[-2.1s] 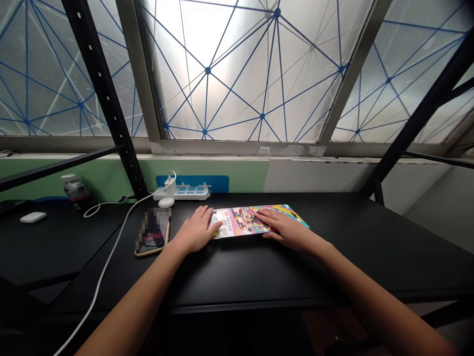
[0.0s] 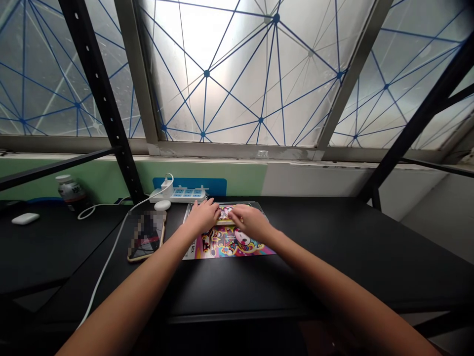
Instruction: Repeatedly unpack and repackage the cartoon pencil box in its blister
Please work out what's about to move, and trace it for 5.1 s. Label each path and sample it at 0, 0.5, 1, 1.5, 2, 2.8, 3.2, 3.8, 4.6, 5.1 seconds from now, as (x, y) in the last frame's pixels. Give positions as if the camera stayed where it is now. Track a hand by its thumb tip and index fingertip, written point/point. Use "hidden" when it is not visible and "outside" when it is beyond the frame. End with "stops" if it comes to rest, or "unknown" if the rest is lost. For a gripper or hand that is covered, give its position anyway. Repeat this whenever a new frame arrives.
cartoon pencil box with green sides: (225, 216) (228, 211) (220, 208) (228, 245) (233, 247) (234, 243) (227, 241) (223, 240) (231, 240) (231, 231)
left hand: (220, 213)/(219, 209) (222, 209)/(220, 208) (204, 210)/(202, 197) (209, 261)/(211, 243) (208, 259)/(203, 221) (206, 245)/(201, 228) (206, 243)/(201, 239) (207, 258)/(194, 216) (199, 256)/(197, 226) (198, 247)/(188, 217)
right hand: (229, 216)/(229, 222) (237, 219)/(239, 208) (241, 212)/(239, 205) (261, 255)/(247, 247) (261, 241)/(256, 234) (260, 241)/(259, 227) (240, 235)/(240, 224) (226, 230)/(230, 230) (273, 269)/(268, 227) (263, 253)/(262, 227)

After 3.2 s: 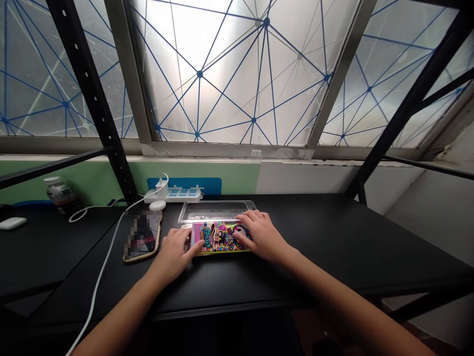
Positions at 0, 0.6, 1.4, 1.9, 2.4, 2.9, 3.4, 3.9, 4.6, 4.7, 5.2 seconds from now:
cartoon pencil box with green sides: (222, 238) (218, 237) (227, 236) (227, 227) (229, 191) (223, 205) (222, 205) (210, 208) stops
colorful printed backing card: (223, 222) (223, 222) (223, 222) (223, 222) (223, 222) (223, 222) (232, 234) (252, 241) (263, 226) (267, 216) (268, 213)
left hand: (202, 241)/(198, 238) (203, 255)/(190, 215) (196, 254)/(194, 225) (194, 245)/(184, 216) (211, 205)/(205, 186) (203, 210)/(203, 203) (231, 203)/(224, 196) (222, 210)/(218, 201) stops
right hand: (236, 232)/(236, 222) (222, 228)/(225, 228) (267, 264)/(262, 224) (257, 249)/(257, 224) (251, 206)/(249, 191) (245, 209)/(240, 203) (224, 267)/(216, 234) (243, 237)/(251, 230) (259, 212)/(264, 217) (260, 206)/(266, 213) (256, 203)/(258, 203)

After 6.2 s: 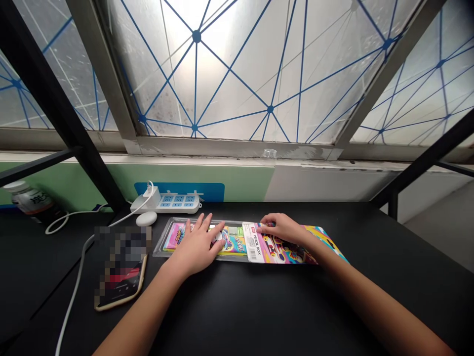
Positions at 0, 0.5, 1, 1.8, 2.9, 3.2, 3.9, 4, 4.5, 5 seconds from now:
cartoon pencil box with green sides: (210, 238) (217, 242) (224, 247) (238, 238) (224, 277) (227, 281) (230, 278) (229, 278) (221, 298) (218, 299)
colorful printed backing card: (294, 244) (285, 244) (278, 241) (245, 246) (229, 267) (230, 270) (232, 270) (231, 269) (223, 270) (223, 265)
clear plastic blister tray: (210, 240) (217, 245) (224, 248) (240, 235) (225, 279) (227, 283) (230, 281) (230, 280) (221, 289) (219, 290)
right hand: (258, 229)/(262, 230) (246, 229)/(248, 221) (251, 260)/(255, 235) (251, 242)/(258, 235) (239, 285)/(233, 267) (242, 279)/(239, 257) (243, 274)/(245, 239) (240, 267)/(244, 238) (228, 281)/(239, 243) (230, 277)/(242, 240)

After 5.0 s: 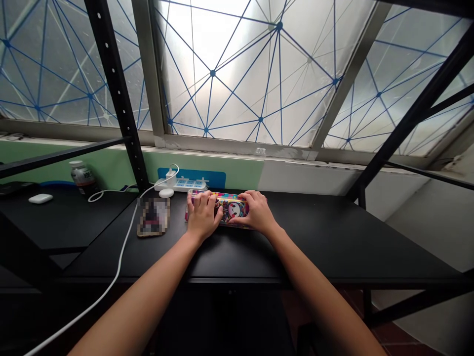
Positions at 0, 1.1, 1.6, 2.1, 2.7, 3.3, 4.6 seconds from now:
cartoon pencil box with green sides: (224, 209) (221, 210) (211, 203) (202, 197) (221, 193) stops
colorful printed backing card: (224, 217) (227, 210) (243, 210) (256, 212) (263, 214) (280, 207) (228, 214)
clear plastic blister tray: (224, 210) (222, 214) (191, 204) (190, 211) (217, 217) (222, 212) (226, 205)
left hand: (220, 206)/(217, 197) (226, 220)/(218, 202) (220, 220)/(213, 202) (233, 203)/(226, 200) (222, 213)/(219, 210) (214, 210)/(214, 202) (216, 206)/(217, 199)
right hand: (230, 219)/(238, 197) (233, 231)/(231, 214) (239, 229)/(233, 210) (229, 222)/(229, 207) (249, 225)/(240, 207) (275, 210)/(258, 202) (233, 202)/(234, 202)

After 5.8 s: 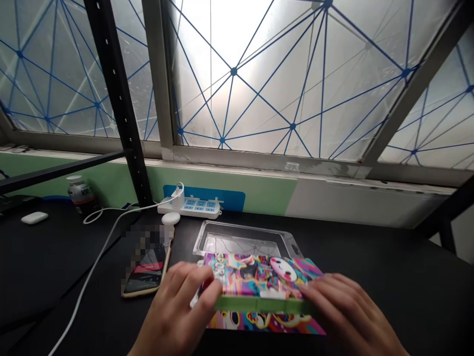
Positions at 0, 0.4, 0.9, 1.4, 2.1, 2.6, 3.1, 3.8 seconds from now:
cartoon pencil box with green sides: (256, 284) (263, 312) (276, 324) (279, 318) (265, 306) (250, 305) (254, 308) (264, 307)
left hand: (206, 290)/(225, 282) (216, 332)/(223, 282) (215, 330)/(212, 268) (215, 316)/(206, 267) (213, 310)/(213, 274) (213, 325)/(206, 261) (208, 316)/(210, 274) (195, 299)/(203, 268)
right hand: (328, 309)/(304, 289) (306, 333)/(297, 301) (321, 314)/(307, 291) (352, 329)/(310, 292) (303, 294)/(295, 278) (254, 282)/(255, 281) (274, 307)/(275, 295) (328, 323)/(308, 285)

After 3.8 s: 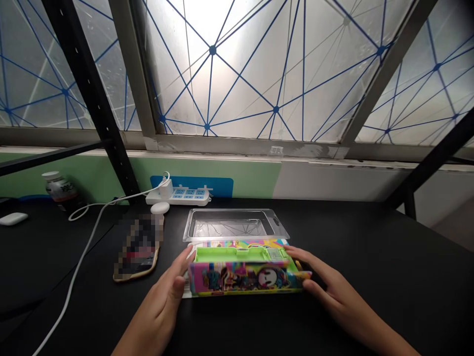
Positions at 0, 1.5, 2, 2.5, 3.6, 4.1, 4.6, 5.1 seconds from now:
cartoon pencil box with green sides: (244, 272) (233, 226) (222, 227) (222, 227) (222, 227) (222, 227) (222, 227) (240, 236)
colorful printed backing card: (241, 244) (250, 272) (254, 255) (256, 262) (299, 236) (306, 235) (301, 237) (298, 245)
clear plastic blister tray: (236, 224) (236, 224) (236, 224) (236, 224) (236, 224) (236, 224) (236, 224) (241, 235)
left hand: (182, 274)/(191, 248) (259, 212)/(255, 209) (230, 232)/(234, 215) (229, 227)/(231, 214) (229, 233)/(235, 224) (229, 234)/(235, 225) (232, 236)/(237, 226) (223, 205)/(235, 212)
right hand: (301, 281)/(287, 253) (250, 308)/(235, 267) (251, 269)/(248, 262) (254, 257)/(264, 252) (274, 222)/(273, 225) (280, 218)/(278, 219) (273, 221)/(272, 222) (272, 227)/(273, 228)

